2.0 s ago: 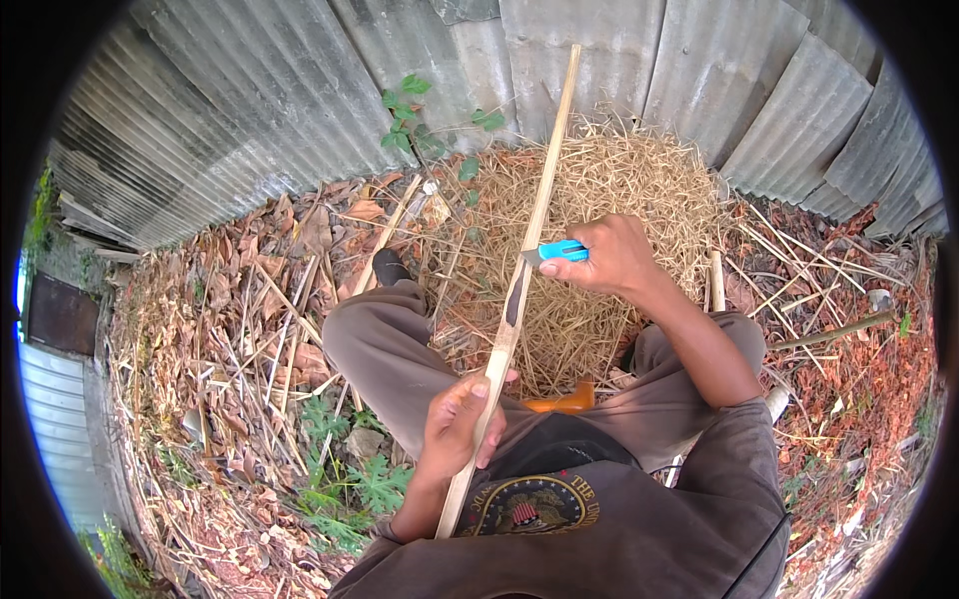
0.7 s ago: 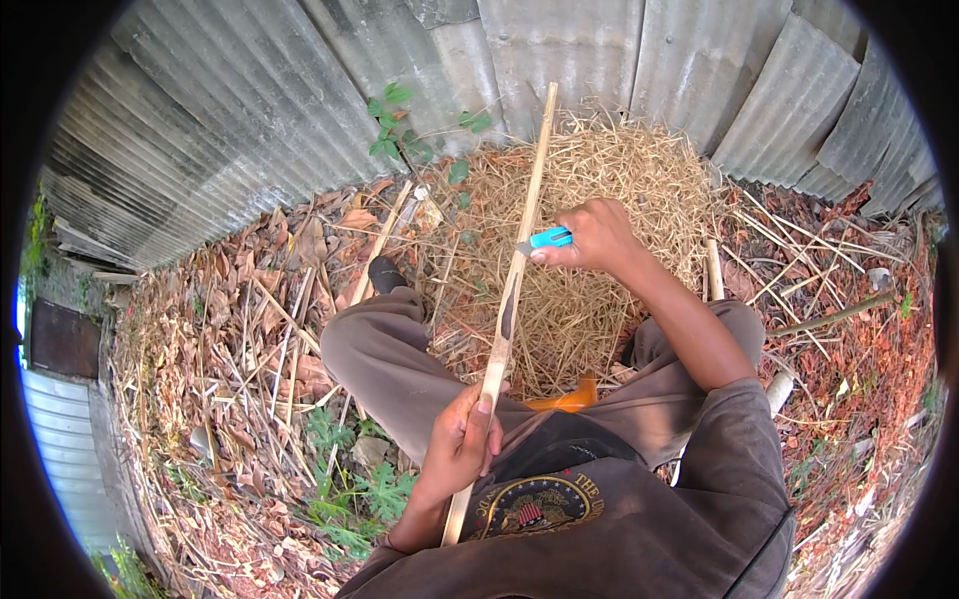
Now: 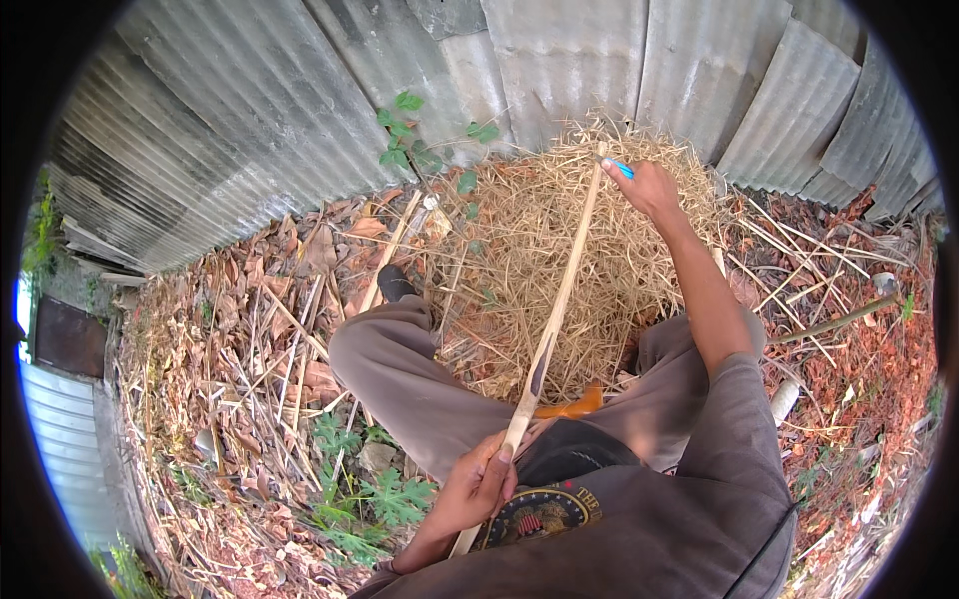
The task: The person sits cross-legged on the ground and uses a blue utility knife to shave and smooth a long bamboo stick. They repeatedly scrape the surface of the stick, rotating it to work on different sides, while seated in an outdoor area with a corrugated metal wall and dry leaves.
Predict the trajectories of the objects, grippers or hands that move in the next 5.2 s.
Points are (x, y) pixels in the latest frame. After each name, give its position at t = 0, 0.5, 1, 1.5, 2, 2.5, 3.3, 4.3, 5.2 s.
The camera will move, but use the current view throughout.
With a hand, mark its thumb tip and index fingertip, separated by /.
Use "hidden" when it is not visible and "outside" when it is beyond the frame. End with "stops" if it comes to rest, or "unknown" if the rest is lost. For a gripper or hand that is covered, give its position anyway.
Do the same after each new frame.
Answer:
long bamboo stick: (527, 404) (490, 377) (503, 373) (516, 374) (525, 413) (509, 353) (523, 385) (496, 378) (488, 386)
blue utility knife: (626, 171) (601, 196) (568, 251) (583, 211) (670, 166) (579, 246) (609, 206) (556, 278) (679, 161)
left hand: (506, 450)/(524, 436) (477, 424)/(490, 403) (501, 422)/(502, 396) (511, 429)/(512, 404) (510, 457)/(519, 439) (500, 410)/(499, 385) (510, 452)/(501, 411) (497, 441)/(488, 404) (469, 436)/(486, 408)
right hand: (598, 169)/(632, 191) (569, 197)/(611, 222) (534, 270)/(583, 266) (552, 221)/(596, 223) (645, 144)/(663, 187) (546, 261)/(591, 261) (580, 202)/(618, 230) (526, 288)/(571, 291) (655, 139)/(675, 181)

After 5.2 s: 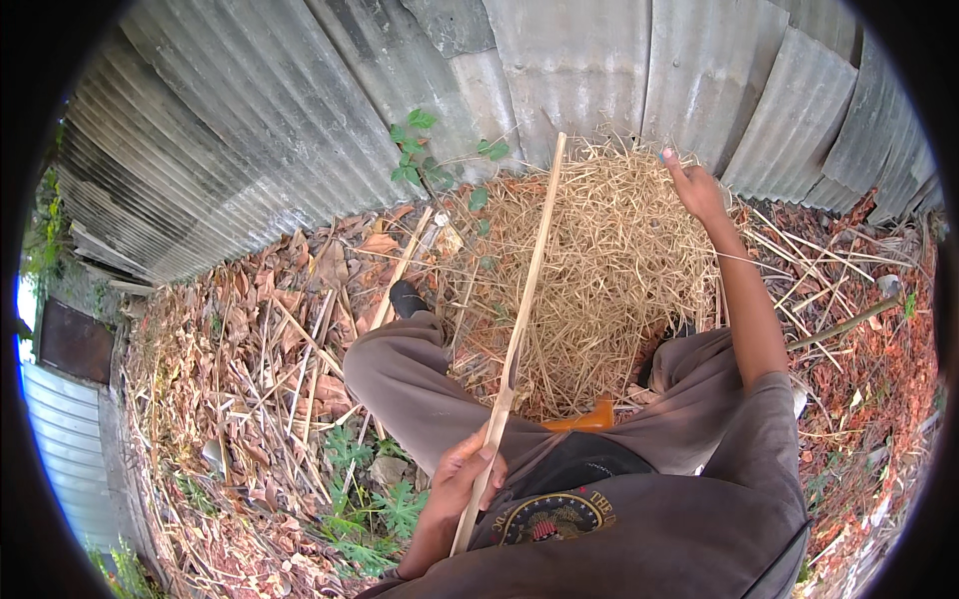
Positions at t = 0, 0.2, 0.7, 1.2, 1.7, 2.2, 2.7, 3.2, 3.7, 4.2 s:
long bamboo stick: (505, 397) (508, 359) (530, 362) (530, 375) (534, 429) (531, 377) (545, 397) (531, 385) (542, 434) (523, 368)
blue utility knife: (688, 175) (625, 232) (588, 274) (600, 237) (718, 172) (606, 236) (636, 193) (601, 235) (690, 171) (585, 269)
left hand: (486, 446)/(502, 419) (489, 408)/(514, 391) (506, 411)/(538, 407) (503, 424)/(536, 423) (512, 471)/(531, 465) (515, 428)/(535, 414) (526, 446)/(547, 437) (516, 434)/(539, 427) (523, 482)/(539, 469) (513, 427)/(507, 398)
right hand: (665, 154)/(684, 195) (598, 238)/(629, 248) (562, 286)/(602, 272) (570, 265)/(607, 250) (693, 144)/(710, 180) (574, 250)/(612, 250) (608, 192)/(644, 216) (572, 248)/(610, 242) (662, 153)/(686, 189) (555, 286)/(597, 277)

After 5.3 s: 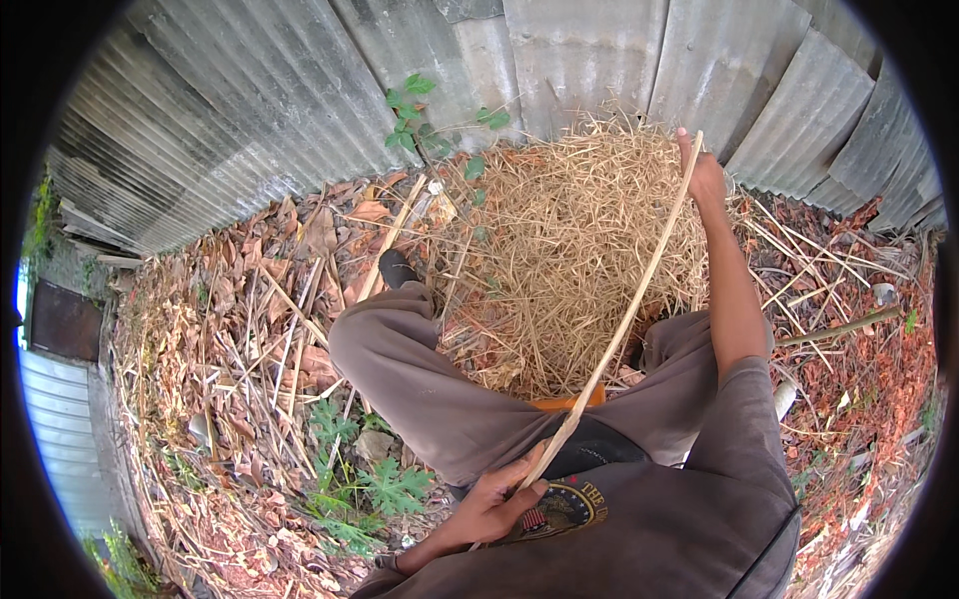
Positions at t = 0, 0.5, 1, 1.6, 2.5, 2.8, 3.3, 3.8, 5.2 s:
long bamboo stick: (571, 424) (523, 342) (527, 358) (531, 364) (558, 401) (485, 363) (504, 345) (525, 352) (498, 371)
blue utility knife: hidden (597, 217) (601, 208) (610, 210) (674, 167) (618, 192) (561, 242) (607, 188) (566, 256)
left hand: (540, 474)/(540, 431) (495, 392)/(513, 367) (519, 423)/(515, 381) (515, 440)/(513, 390) (527, 476)/(533, 435) (483, 434)/(486, 393) (499, 407)/(491, 373) (515, 422)/(507, 385) (487, 434)/(499, 404)
right hand: (671, 132)/(682, 171) (570, 225)/(604, 230) (574, 210)/(611, 216) (572, 223)/(609, 233) (655, 149)/(671, 183) (593, 184)/(625, 221) (536, 248)/(582, 257) (573, 197)/(609, 222) (538, 264)/(573, 262)

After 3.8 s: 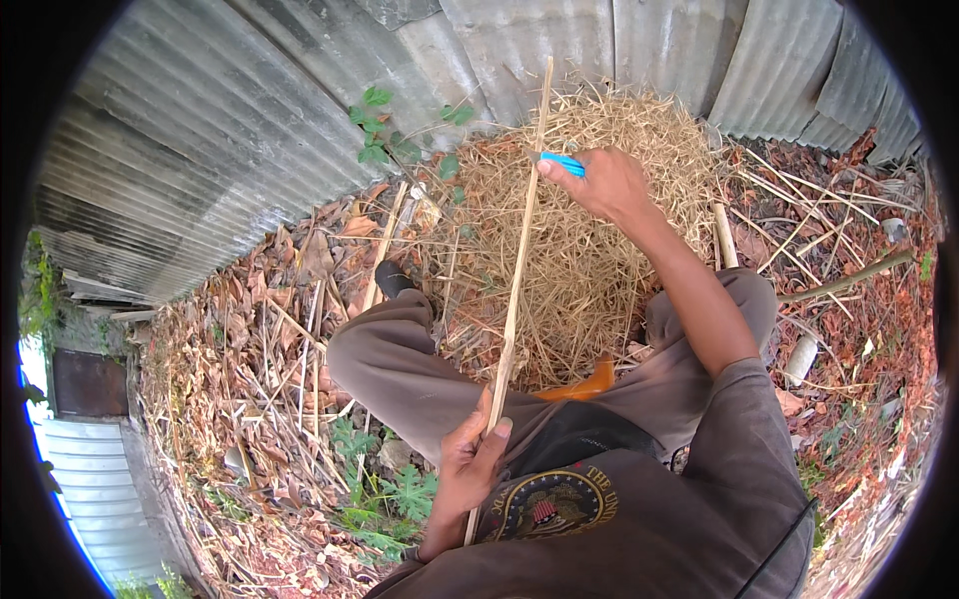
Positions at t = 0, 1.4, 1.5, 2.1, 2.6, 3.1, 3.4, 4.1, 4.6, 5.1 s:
long bamboo stick: (508, 352) (481, 376) (491, 383) (489, 381) (521, 412) hidden hidden (356, 159) (511, 158) (611, 168)
blue utility knife: (572, 166) (538, 247) (548, 217) (547, 195) (685, 83) (644, 104) (623, 109) (603, 113) (696, 66) (752, 82)
left hand: (505, 424)/(496, 386) (477, 439)/(489, 407) (484, 443)/(496, 412) (484, 448)/(497, 415) (501, 468)/(520, 439) (105, 169)/(126, 118) unknown
right hand: (535, 184)/(584, 200) (507, 261)/(549, 250) (511, 242)/(554, 237) (516, 210)/(565, 200) (654, 60)/(677, 97) (616, 91)/(654, 128) (588, 98)/(623, 132) (582, 75)/(584, 113) (678, 31)/(678, 56) (741, 44)/(728, 60)

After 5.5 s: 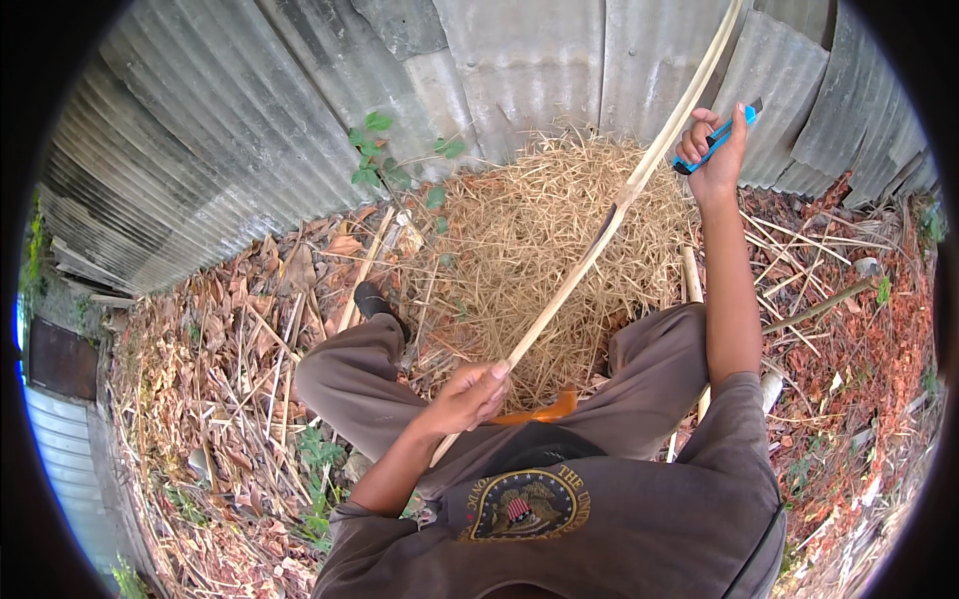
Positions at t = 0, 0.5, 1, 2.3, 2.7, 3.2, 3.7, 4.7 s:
long bamboo stick: (626, 196) (558, 210) (496, 337) (478, 356) (489, 349) (476, 338) (480, 336) (476, 324)
blue utility knife: (716, 139) (563, 356) (532, 386) (525, 384) (539, 350) (533, 351) (532, 350) (530, 313)
left hand: (498, 364)/(490, 399) (486, 393)/(492, 434) (458, 472)/(464, 502) (462, 487)/(466, 512) (472, 477)/(477, 502) (477, 470)/(478, 494) (480, 467)/(484, 486) (470, 446)/(471, 469)
right hand: (738, 106)/(695, 114) (526, 379)/(570, 355) (504, 400)/(550, 377) (507, 364)/(535, 390) (519, 369)/(556, 346) (509, 356)/(549, 357) (507, 352)/(542, 360) (512, 332)/(548, 313)

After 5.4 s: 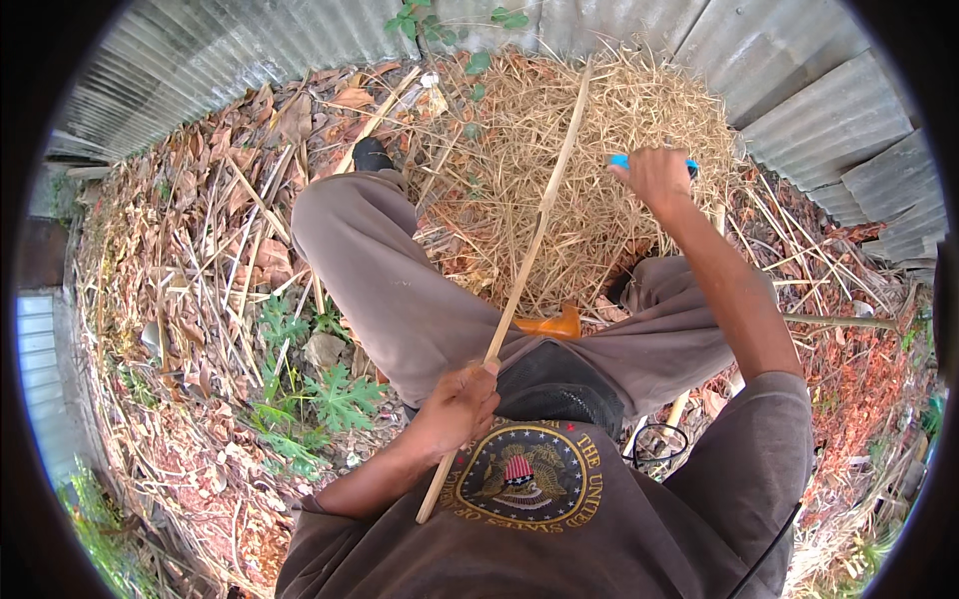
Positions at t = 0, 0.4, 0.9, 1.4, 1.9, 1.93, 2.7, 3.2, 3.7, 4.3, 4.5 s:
long bamboo stick: (547, 204) (534, 198) (512, 195) (516, 208) (526, 200) (523, 200) (525, 203) (527, 213) (522, 194) stops
blue utility knife: (647, 165) (615, 208) (522, 320) (534, 298) (556, 242) (553, 242) (559, 241) (552, 271) (530, 311) (549, 248) (552, 234)
left hand: (492, 363)/(487, 395) (465, 367)/(467, 396) (442, 363)/(451, 342) (466, 378)/(467, 341) (473, 378)/(474, 342) (471, 378)/(472, 343) (475, 377)/(478, 341) (482, 368)/(487, 339) (473, 360)/(481, 343) (479, 367)/(489, 355) (481, 366)/(486, 368)
right hand: (611, 174)/(646, 175) (604, 199)/(619, 241) (491, 330)/(533, 326) (504, 305)/(553, 307) (527, 257)/(572, 242) (526, 254)/(569, 238) (532, 254)/(572, 238) (549, 228)/(562, 292) (503, 313)/(551, 314) (521, 261)/(566, 253) (524, 246)/(568, 241)

